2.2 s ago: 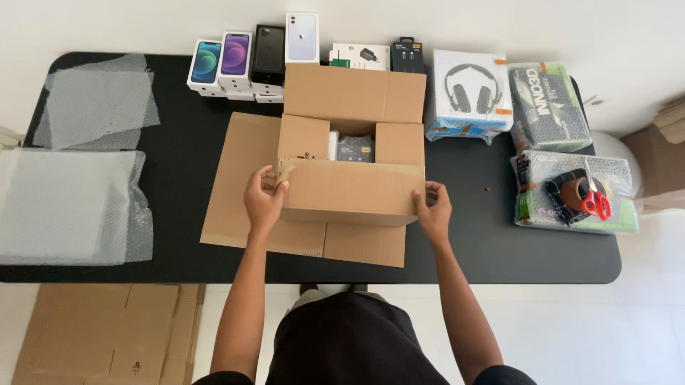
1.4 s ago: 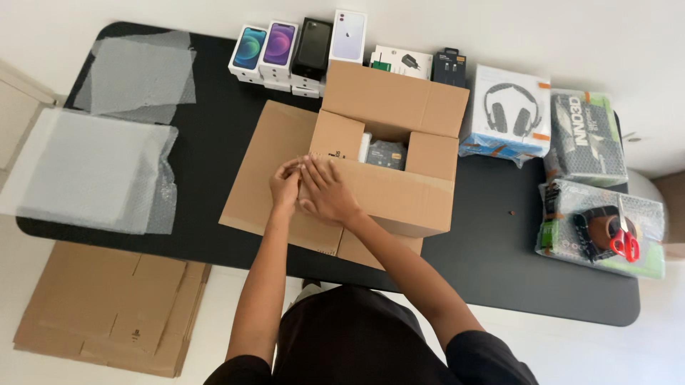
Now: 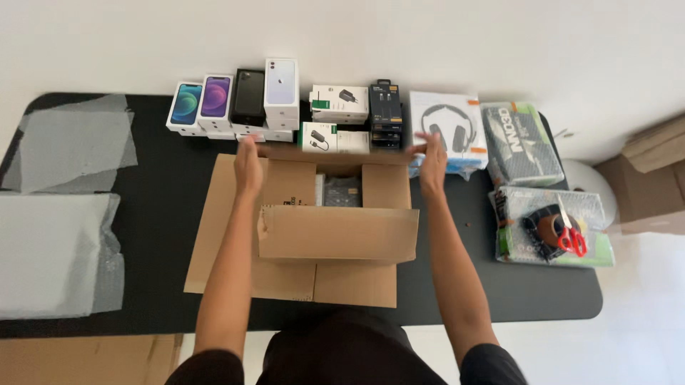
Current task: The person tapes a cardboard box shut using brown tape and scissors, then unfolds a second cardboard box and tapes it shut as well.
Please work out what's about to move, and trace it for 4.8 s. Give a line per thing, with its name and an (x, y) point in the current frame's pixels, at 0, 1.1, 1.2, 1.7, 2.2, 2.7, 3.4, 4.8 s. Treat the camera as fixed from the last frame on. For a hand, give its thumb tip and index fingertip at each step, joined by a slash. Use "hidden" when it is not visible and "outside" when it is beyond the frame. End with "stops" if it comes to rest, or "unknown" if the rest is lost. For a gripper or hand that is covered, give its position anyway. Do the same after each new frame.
brown cardboard box: (337, 203) (336, 216) (337, 216) (334, 217) (328, 221) (331, 215) (340, 213) (340, 213)
brown tape roll: (554, 228) (554, 228) (554, 228) (554, 228) (554, 228) (554, 228) (554, 228) (528, 214)
red-handled scissors: (569, 233) (569, 233) (569, 233) (569, 233) (569, 233) (569, 233) (569, 233) (555, 233)
scrap of old tape: hidden hidden hidden (283, 220) (324, 208) hidden hidden hidden
left hand: (248, 139)/(259, 136) (261, 214)/(275, 195) (259, 217)/(275, 196) (283, 251)/(275, 198) (290, 216)/(281, 196) (308, 219)/(308, 195) (437, 241)/(440, 214) (508, 210)/(505, 210)
right hand: (436, 133)/(415, 133) (271, 244)/(266, 209) (269, 241)/(264, 215) (280, 225)/(279, 218) (322, 208)/(319, 202) (318, 231)/(319, 214) (425, 230)/(426, 223) (547, 245)/(557, 244)

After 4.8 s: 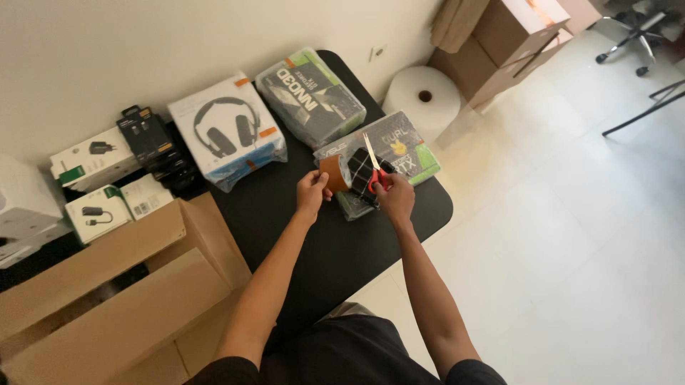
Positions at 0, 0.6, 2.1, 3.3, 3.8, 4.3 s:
brown tape roll: (336, 172) (332, 183) (102, 316) outside outside outside
red-handled scissors: (376, 171) (366, 176) (365, 189) stops
left hand: (325, 174)/(327, 174) (315, 173)/(314, 182) (134, 301)/(116, 285) (27, 358)/(39, 358) (9, 382)/(24, 374) outside
right hand: (376, 185)/(384, 179) (349, 190)/(346, 176) (135, 273)/(146, 268) outside/(76, 348) (99, 355)/(55, 328) (60, 330)/(18, 328)

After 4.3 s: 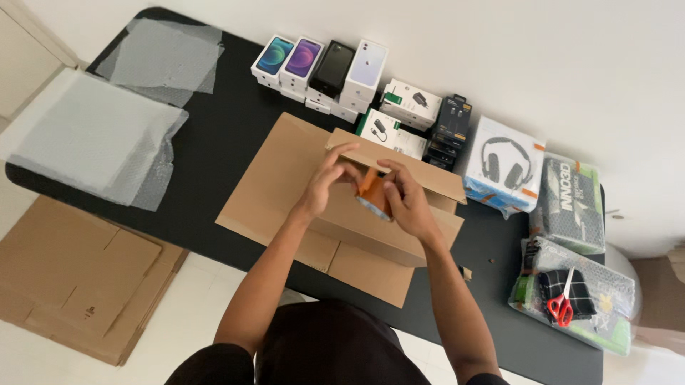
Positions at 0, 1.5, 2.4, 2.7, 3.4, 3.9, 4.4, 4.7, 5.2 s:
brown cardboard box: (385, 200) (380, 195) (379, 195) (379, 195) (381, 194) (383, 194) (379, 190) (377, 187) (384, 195)
brown tape roll: (376, 196) (349, 173) (355, 180) (355, 181) (359, 185) (354, 177) (347, 168) (339, 159) (351, 172)
left hand: (344, 167)/(360, 146) (317, 166)/(313, 148) (308, 168)/(299, 150) (309, 172)/(302, 155) (320, 177)/(316, 162) (314, 175)/(322, 166) (321, 161)/(326, 162) (323, 158)/(325, 165) (318, 165)/(322, 158)
right hand: (390, 185)/(381, 163) (361, 181)/(364, 154) (371, 186)/(369, 157) (372, 184)/(370, 156) (374, 184)/(371, 158) (369, 187)/(368, 157) (364, 177)/(358, 147) (350, 164)/(344, 137) (364, 177)/(360, 151)

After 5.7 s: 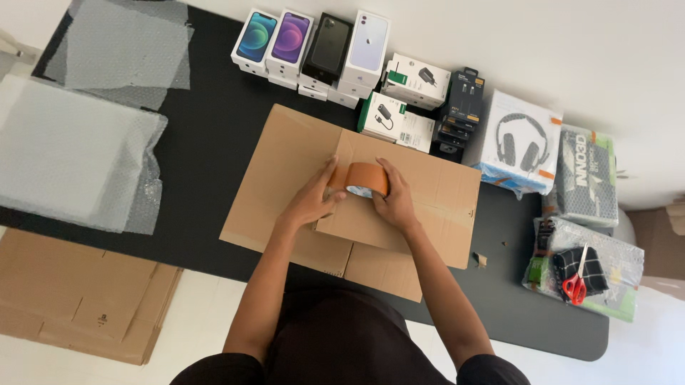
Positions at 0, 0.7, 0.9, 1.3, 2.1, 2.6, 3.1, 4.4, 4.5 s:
brown cardboard box: (400, 199) (401, 199) (403, 198) (402, 199) (403, 202) (399, 201) (406, 202) (411, 206) (413, 205)
brown tape roll: (366, 180) (393, 187) (389, 185) (415, 190) (451, 205) (476, 211) (479, 215) (472, 226) (474, 224)
left hand: (348, 192)/(337, 158) (342, 191)/(337, 156) (368, 209)/(350, 164) (381, 211)/(354, 164) (385, 213)/(359, 166) (408, 223)/(386, 177) (450, 242)/(426, 192) (466, 250)/(473, 207) (465, 249)/(473, 207)
right hand: (378, 190)/(379, 156) (407, 201)/(411, 160) (395, 203)/(403, 170) (414, 202)/(423, 174) (460, 217)/(464, 189) (495, 217)/(496, 194) (486, 213)/(490, 193) (483, 221)/(473, 211) (484, 221)/(474, 211)

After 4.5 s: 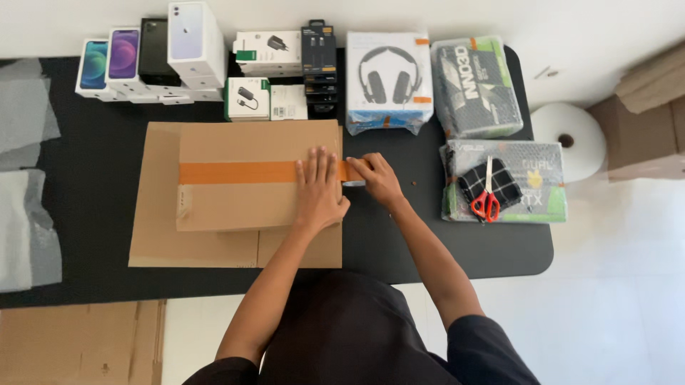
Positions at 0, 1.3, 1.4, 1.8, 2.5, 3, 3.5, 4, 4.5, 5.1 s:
brown tape roll: (354, 172) (363, 170) (365, 171) (364, 171) (368, 170) (370, 164) (378, 154) (436, 186) (483, 179) (478, 175)
red-handled scissors: (486, 198) (485, 188) (488, 186) (377, 225) (359, 199) (355, 202) (384, 212) (452, 207) (506, 189) (496, 174)
left hand: (343, 200)/(335, 155) (369, 179)/(369, 158) (372, 179)/(375, 156) (361, 148)/(369, 145) (362, 154)/(375, 147) (363, 156)/(375, 147) (369, 144)/(380, 125) (425, 178)/(436, 161) (473, 168)/(480, 162) (461, 181)/(467, 167)
right hand: (364, 166)/(350, 160) (474, 201)/(489, 202) (480, 200)/(490, 201) (381, 233)/(372, 238) (369, 203)/(354, 213) (361, 208)/(353, 212) (382, 224)/(389, 223) (445, 219)/(454, 215) (492, 199)/(500, 200) (499, 186)/(506, 188)

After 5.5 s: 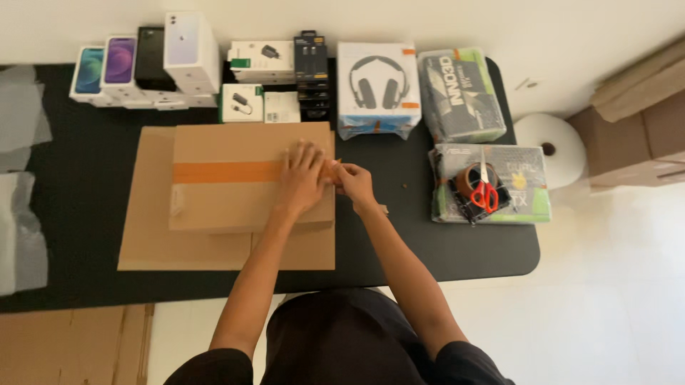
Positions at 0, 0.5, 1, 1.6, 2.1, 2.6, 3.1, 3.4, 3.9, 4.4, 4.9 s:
brown cardboard box: (253, 176) (254, 177) (252, 175) (255, 182) (248, 154) (223, 144) (225, 197) (230, 194) (209, 195) outside outside
left hand: (327, 175)/(323, 155) (330, 184)/(327, 157) (327, 181)/(327, 154) (170, 195)/(186, 190) (111, 161)/(159, 148) (104, 172)/(139, 152) (149, 232)/(169, 220) (141, 243)/(160, 236) (104, 263)/(122, 248) outside outside
right hand: (332, 163)/(334, 166) (339, 160)/(344, 163) (329, 183)/(334, 164) (333, 184)/(332, 173) (367, 125)/(351, 136) (345, 141)/(332, 145) (308, 187)/(300, 180) (317, 196)/(311, 196) (293, 197)/(293, 183) (68, 119)/(81, 105) (3, 74)/(38, 63)

